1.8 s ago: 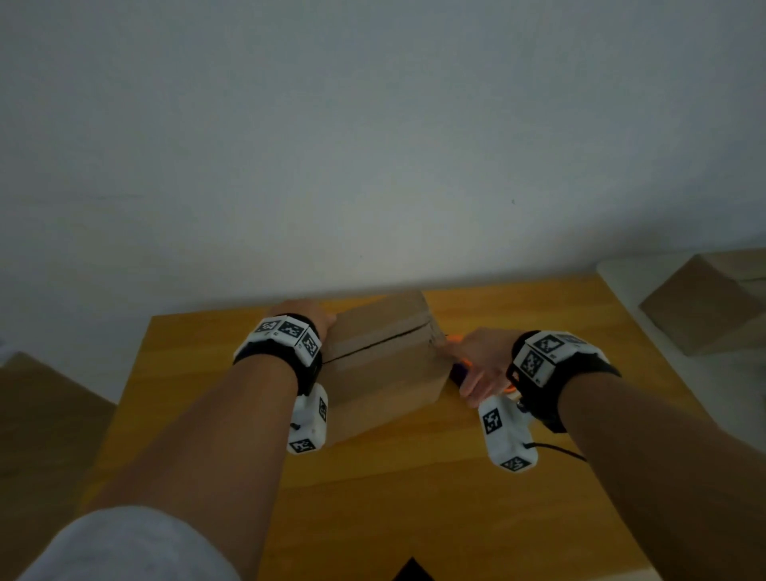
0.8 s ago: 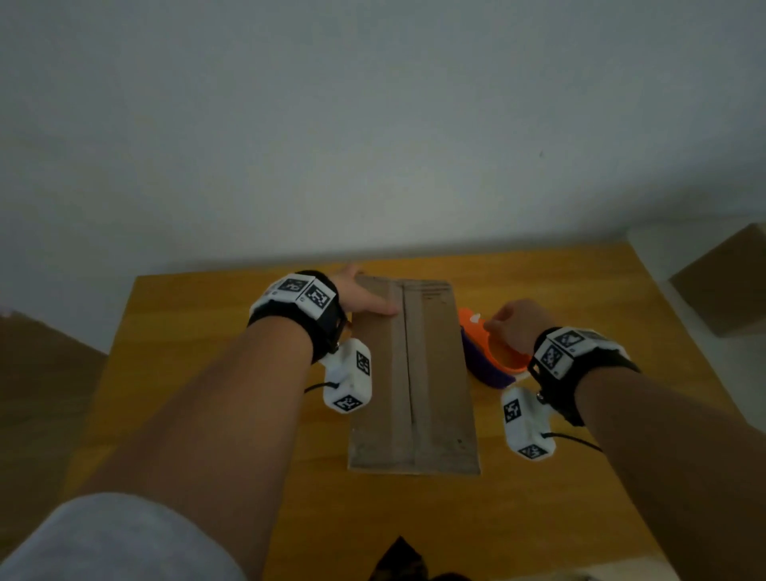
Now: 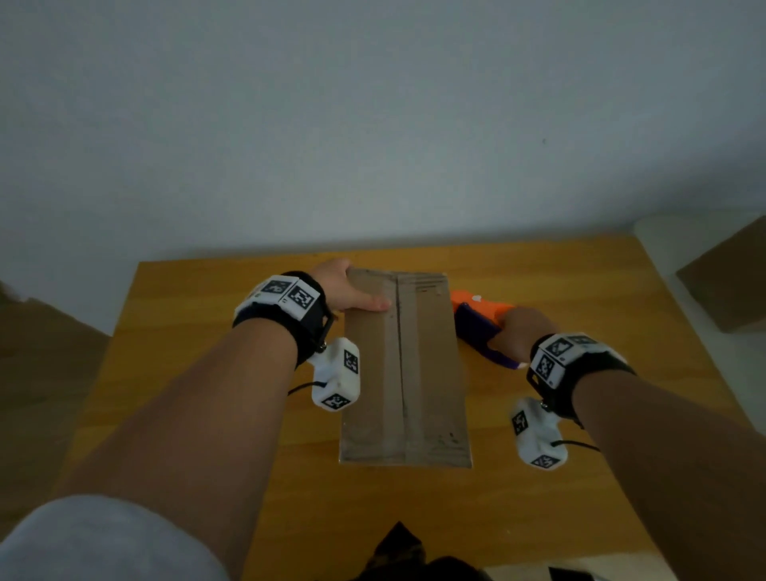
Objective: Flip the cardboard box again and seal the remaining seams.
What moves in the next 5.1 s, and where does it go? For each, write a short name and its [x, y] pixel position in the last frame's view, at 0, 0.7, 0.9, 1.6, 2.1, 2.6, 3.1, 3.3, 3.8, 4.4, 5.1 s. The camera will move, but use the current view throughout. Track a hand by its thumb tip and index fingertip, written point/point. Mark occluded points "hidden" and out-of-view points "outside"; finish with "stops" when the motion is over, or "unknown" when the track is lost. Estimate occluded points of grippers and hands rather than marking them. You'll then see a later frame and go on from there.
orange and purple tape dispenser: [485, 328] [500, 244] [494, 245] [459, 252] [492, 250] [515, 262] [509, 263] stops
left hand: [395, 302]/[356, 273] [423, 204]/[435, 216] [418, 203]/[424, 213] [390, 234]/[385, 238] [340, 248]/[335, 254] [340, 270]/[334, 273] [349, 273]/[340, 280] [350, 280]/[344, 282] [351, 272]/[346, 276] [361, 280]/[350, 283] [442, 272]/[421, 284]
right hand: [491, 340]/[500, 345] [528, 226]/[535, 244] [521, 227]/[531, 245] [472, 286]/[481, 245] [526, 279]/[523, 238] [547, 289]/[549, 252] [512, 288]/[535, 254] [509, 288]/[533, 256] stops

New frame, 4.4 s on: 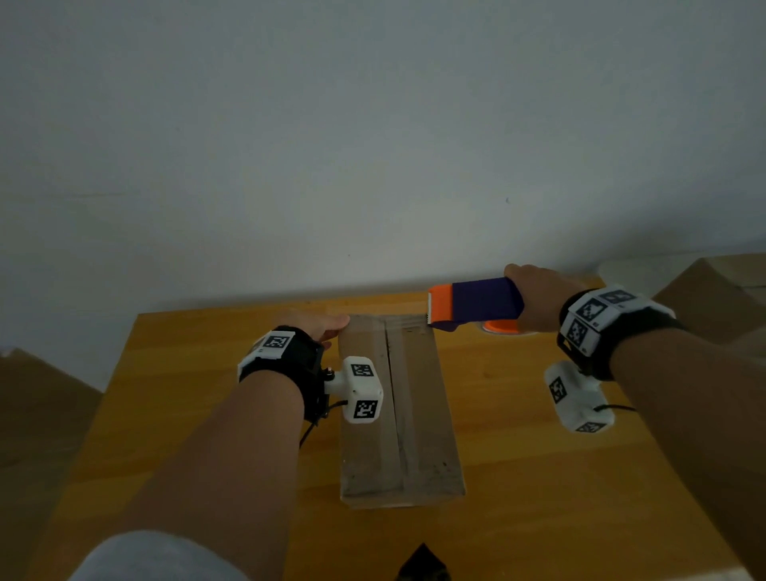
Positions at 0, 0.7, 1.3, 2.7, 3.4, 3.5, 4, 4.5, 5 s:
long brown cardboard box: [399, 409] [402, 411] [396, 408] [403, 410] [396, 412] [396, 412] [403, 416] [410, 418] [401, 434]
orange and purple tape dispenser: [478, 304] [478, 304] [484, 302] [488, 338] [475, 349] [474, 358] stops
left hand: [351, 323]/[342, 327] [425, 314]/[407, 326] [425, 310]/[399, 326] [426, 313]/[406, 334] [376, 287]/[365, 298] [349, 290]/[337, 293] [353, 314]/[347, 322] [349, 324]/[338, 328] [392, 335]/[389, 329]
right hand: [483, 326]/[502, 297] [483, 323]/[501, 296] [522, 321]/[512, 292] [488, 313]/[495, 305] [480, 330]/[479, 335] [462, 319]/[450, 318] [428, 315]/[427, 318] [429, 314]/[436, 323] [410, 336]/[412, 333]

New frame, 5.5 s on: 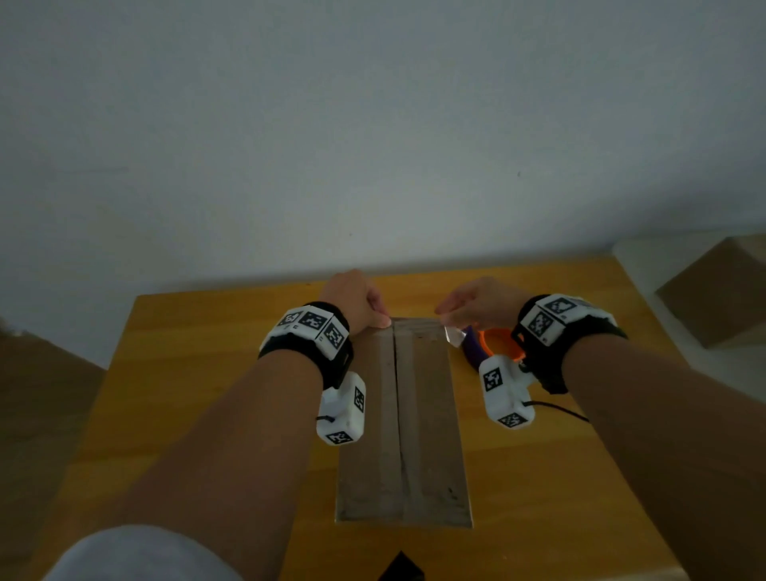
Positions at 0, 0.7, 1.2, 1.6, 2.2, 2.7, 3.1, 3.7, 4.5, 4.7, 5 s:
long brown cardboard box: [401, 419] [402, 419] [401, 418] [413, 416] [412, 415] [411, 415] [411, 415] [411, 416] [410, 416] [411, 416] [425, 417]
left hand: [391, 319]/[386, 317] [390, 319]/[386, 317] [390, 320]/[386, 320] [390, 317]/[386, 316] [375, 304]/[375, 304] [341, 323]/[342, 319] [339, 328]/[342, 325] [369, 324]/[351, 318] [365, 321]/[350, 323] [363, 323]/[346, 324] [398, 319]/[416, 285]
right hand: [441, 317]/[436, 313] [456, 328]/[455, 335] [454, 335]/[451, 336] [450, 325]/[440, 327] [431, 308]/[432, 304] [429, 318]/[438, 322] [430, 321]/[436, 323] [437, 329]/[439, 321] [426, 324]/[448, 336] [446, 323]/[446, 319] [478, 327]/[482, 337]

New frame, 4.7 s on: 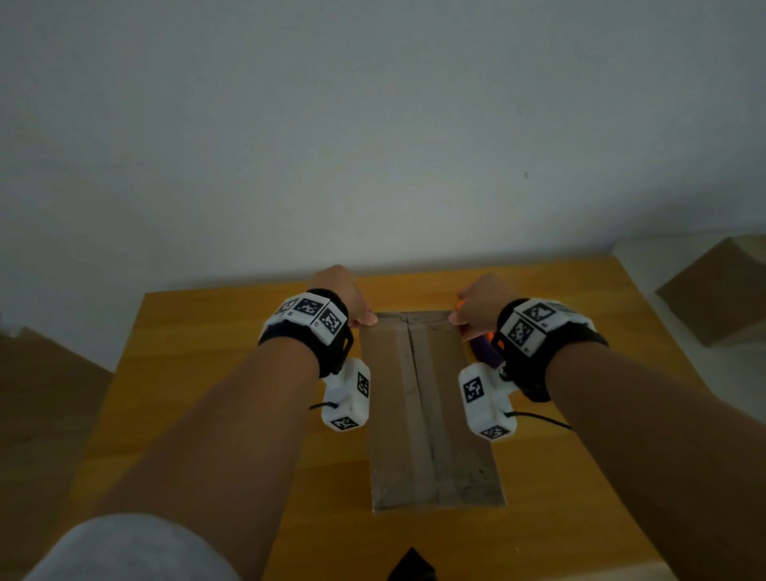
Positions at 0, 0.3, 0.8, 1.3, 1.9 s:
long brown cardboard box: [425, 410] [439, 410] [431, 390] [389, 323] [387, 285]
left hand: [377, 319]/[360, 320] [412, 315]/[429, 282] [402, 309]/[399, 296] [313, 300]/[309, 313] [325, 271]/[325, 259]
right hand: [459, 320]/[458, 315] [489, 323]/[493, 333] [494, 339]/[504, 347] [462, 322]/[471, 330] [451, 292]/[448, 284]

